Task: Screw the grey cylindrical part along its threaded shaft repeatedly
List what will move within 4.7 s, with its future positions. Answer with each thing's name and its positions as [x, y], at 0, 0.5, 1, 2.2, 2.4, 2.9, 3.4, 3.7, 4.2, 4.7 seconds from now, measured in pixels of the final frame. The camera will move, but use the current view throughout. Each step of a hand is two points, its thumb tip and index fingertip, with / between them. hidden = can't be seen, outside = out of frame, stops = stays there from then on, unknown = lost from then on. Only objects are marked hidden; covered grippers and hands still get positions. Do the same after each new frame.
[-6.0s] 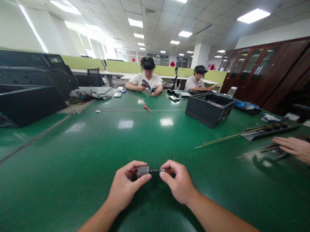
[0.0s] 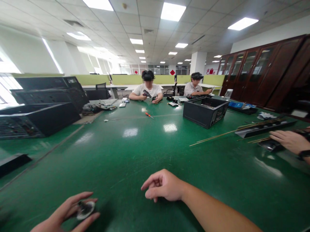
right hand: [144, 200]/[142, 191] [168, 173]/[160, 157] [161, 176]/[157, 169] [159, 172]/[157, 170] [159, 172]/[157, 170] stops

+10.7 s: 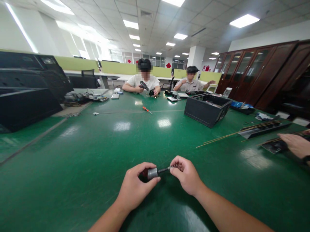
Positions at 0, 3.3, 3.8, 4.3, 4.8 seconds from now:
right hand: [170, 169]/[171, 170] [163, 204]/[154, 202] [162, 204]/[153, 202] [165, 191]/[158, 183] [167, 186]/[160, 166]

